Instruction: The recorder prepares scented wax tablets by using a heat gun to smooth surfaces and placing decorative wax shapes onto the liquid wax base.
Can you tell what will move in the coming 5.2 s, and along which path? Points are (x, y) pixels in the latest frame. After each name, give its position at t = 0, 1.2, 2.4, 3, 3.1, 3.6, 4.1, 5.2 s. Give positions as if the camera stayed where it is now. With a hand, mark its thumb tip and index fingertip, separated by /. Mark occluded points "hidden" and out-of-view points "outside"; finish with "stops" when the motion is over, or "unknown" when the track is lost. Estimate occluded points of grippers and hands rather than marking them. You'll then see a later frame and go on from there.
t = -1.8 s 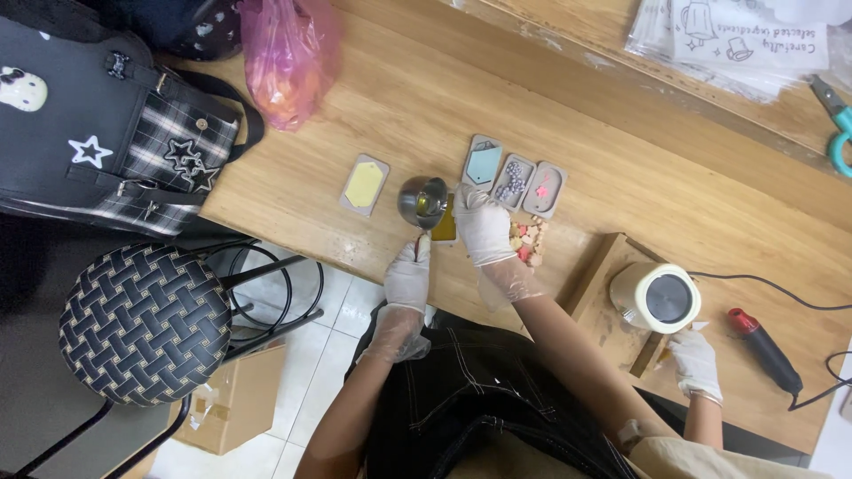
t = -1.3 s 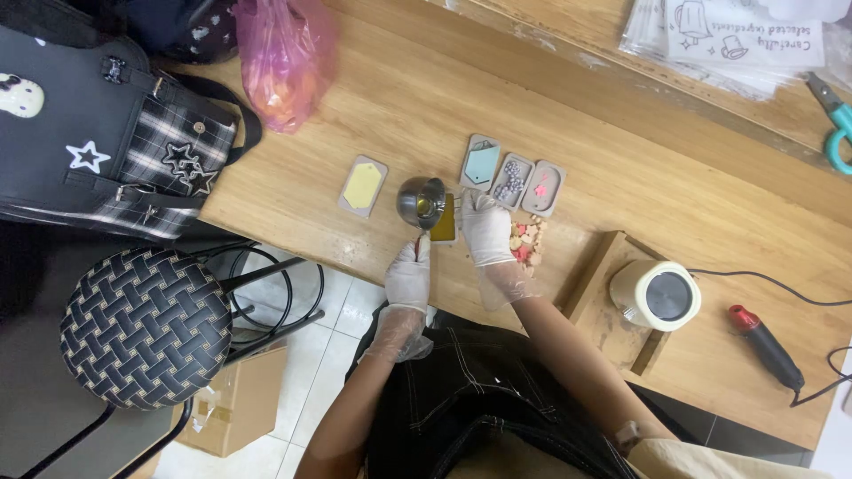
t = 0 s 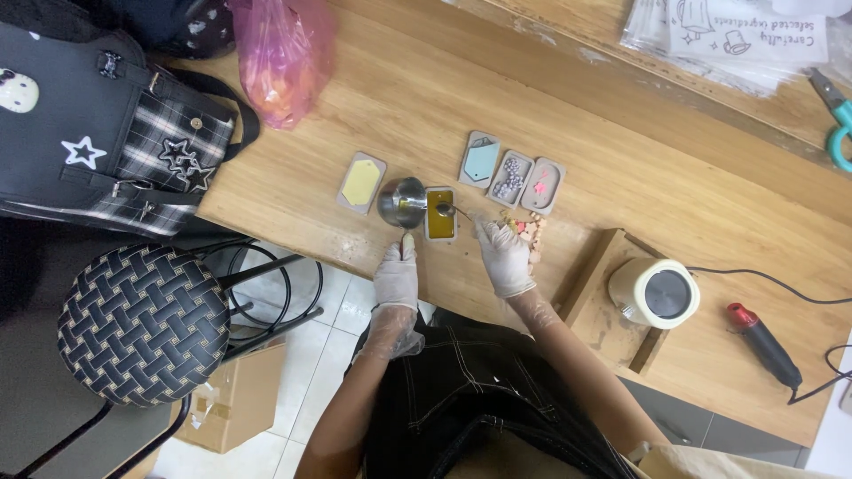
small steel melting pot with wooden handle: (402, 202) (418, 203) (431, 207) (441, 212) (441, 212) (448, 217) (450, 222) (411, 202)
metal spoon with wire handle: (445, 209) (423, 199) (448, 223) (453, 225) (454, 225) (461, 228) hidden (447, 222)
left hand: (409, 238)/(410, 253) (420, 240)/(416, 249) (426, 244)/(418, 251) (429, 248)/(415, 252) (428, 248)/(414, 255) (428, 251)/(416, 253) (426, 253)/(415, 253) (406, 238)/(413, 254)
right hand: (480, 229)/(475, 215) (466, 201)/(464, 195) (490, 220)/(482, 218) stops

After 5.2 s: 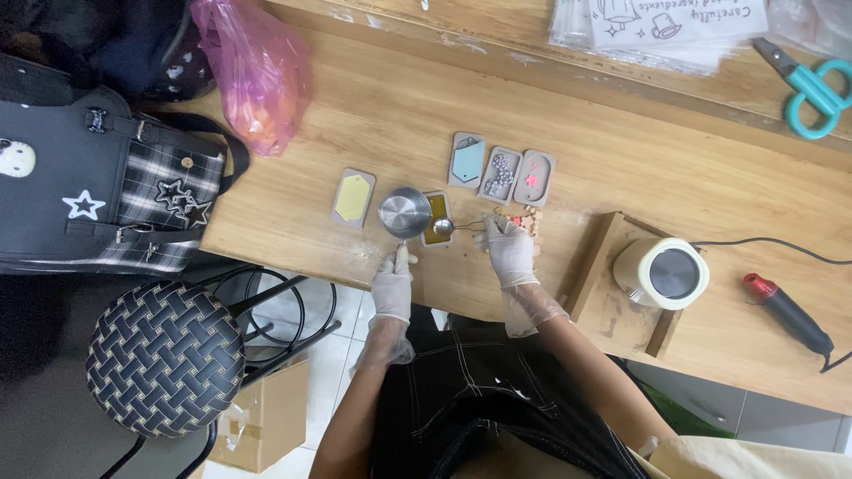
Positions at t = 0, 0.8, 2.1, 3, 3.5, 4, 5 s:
small steel melting pot with wooden handle: (405, 213) (396, 196) (546, 243) (493, 233) (476, 221) (496, 224) (477, 204)
metal spoon with wire handle: (443, 228) (449, 217) (549, 245) (496, 233) (479, 222) (495, 227) (484, 200)
folded white tissue: hidden hidden hidden (559, 317) (551, 315) (534, 219) (518, 198)
left hand: (404, 249)/(413, 263) (369, 237)/(387, 257) (515, 269)/(512, 301) (467, 263)/(472, 295) (453, 251)/(460, 284) (459, 252)/(465, 277) (455, 241)/(460, 273)
right hand: (486, 219)/(479, 219) (505, 209)/(497, 212) (603, 327)/(592, 314) (563, 314)/(573, 325) (561, 312)/(548, 318) (541, 233)/(551, 222) (517, 230)/(514, 200)

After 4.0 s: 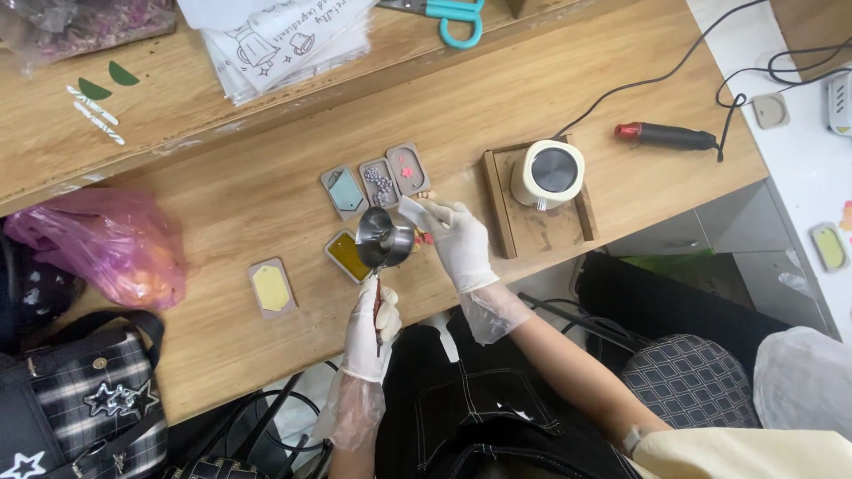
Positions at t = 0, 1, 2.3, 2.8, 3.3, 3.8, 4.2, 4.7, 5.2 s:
small steel melting pot with wooden handle: (383, 238) (357, 232) (452, 193) (442, 201) (440, 205) (443, 209) (456, 209) (502, 190) (558, 176)
metal spoon with wire handle: (385, 241) (361, 225) (456, 184) (452, 197) (450, 200) (455, 204) (467, 206) (512, 191) (561, 177)
folded white tissue: (414, 213) (382, 208) (467, 233) (559, 178) (610, 146) (565, 156) (562, 173) (565, 193) (650, 257)
left hand: (368, 281)/(386, 300) (359, 275)/(381, 298) (441, 236)/(453, 268) (434, 246)/(448, 279) (433, 249)/(446, 279) (434, 251)/(444, 285) (444, 252)/(451, 284) (483, 227)/(487, 259) (547, 203)/(547, 231)
right hand: (426, 222)/(431, 206) (400, 234)/(380, 212) (483, 227)/(462, 221) (569, 205)/(560, 179) (614, 169)/(609, 146) (576, 177)/(563, 159) (574, 194)/(560, 175) (573, 214)/(564, 193) (654, 271)/(653, 254)

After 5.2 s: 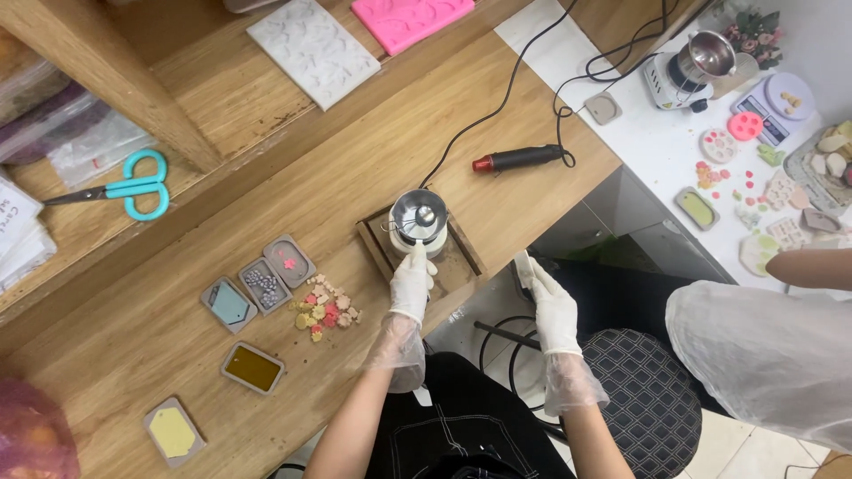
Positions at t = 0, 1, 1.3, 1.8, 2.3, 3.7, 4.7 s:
small steel melting pot with wooden handle: (419, 217) (420, 216) (420, 216) (420, 216) (420, 216) (409, 212) (396, 219)
folded white tissue: (523, 269) (455, 306) (409, 329) (392, 297) (379, 295) stops
left hand: (418, 245)/(429, 270) (382, 286)/(385, 289) (328, 334)/(336, 336) (318, 344)/(330, 347) (306, 364)/(317, 367) (330, 348)/(341, 350) (325, 356)/(336, 358)
right hand: (533, 279)/(530, 262) (476, 307)/(464, 299) (427, 332)/(421, 328) (422, 306)/(409, 303) (421, 317)/(425, 317) (424, 273)/(418, 267) (401, 304)/(397, 304)

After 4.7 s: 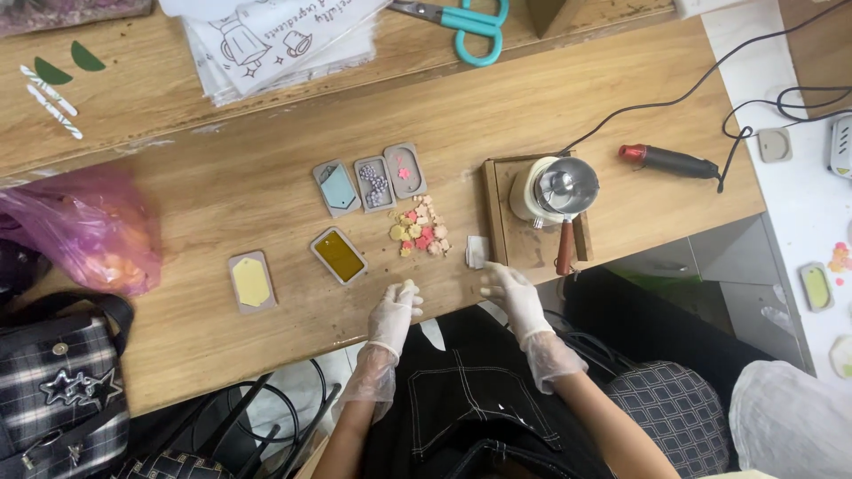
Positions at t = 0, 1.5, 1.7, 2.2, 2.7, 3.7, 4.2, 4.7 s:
small yellow wax pieces: (398, 233) (398, 233) (398, 233) (398, 233) (394, 225) (388, 214) (519, 173) (556, 178)
left hand: (410, 284)/(414, 291) (408, 279)/(413, 284) (402, 280)/(408, 286) (387, 247)/(395, 224) (401, 236)/(408, 226) (390, 236)/(395, 228) (517, 185)/(522, 174) (542, 188)/(555, 180)
right hand: (499, 266)/(488, 266) (568, 193)/(573, 186) (576, 192)/(584, 180) (419, 266)/(424, 251) (407, 255)/(407, 251) (578, 199)/(588, 199) (610, 224)/(618, 222) (612, 235)/(618, 233)

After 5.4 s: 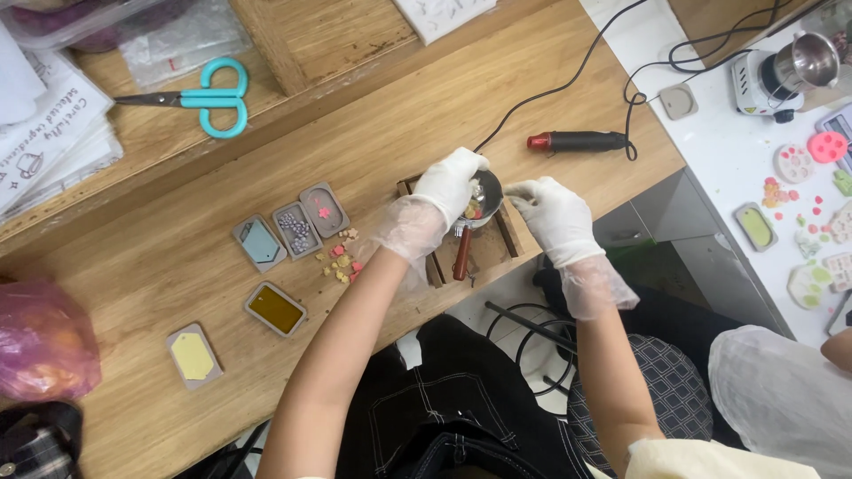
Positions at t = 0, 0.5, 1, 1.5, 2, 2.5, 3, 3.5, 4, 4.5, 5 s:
pink wax flower: (478, 214) (478, 214) (478, 214) (486, 202) (495, 190) (504, 178) (486, 228) (367, 286) (355, 282) stops
small yellow wax pieces: (475, 190) (461, 207) stops
left hand: (474, 178)/(481, 164) (479, 272)/(470, 266) (468, 272)/(459, 258) (467, 270)/(456, 257) (466, 270)/(455, 256) (463, 272)/(455, 259) (453, 284)/(438, 269) (355, 359)/(348, 350) (352, 357)/(346, 347) (348, 354)/(344, 346) (334, 297)/(321, 286)
right hand: (509, 200)/(507, 193) (483, 206)/(482, 202) (480, 214)/(482, 201) (478, 200)/(482, 192) (475, 201)/(487, 194) (512, 177)/(501, 186) (486, 226)/(475, 243) (374, 293)/(379, 289) (374, 280)/(382, 275) (355, 283)/(371, 280) (369, 287)/(374, 279)

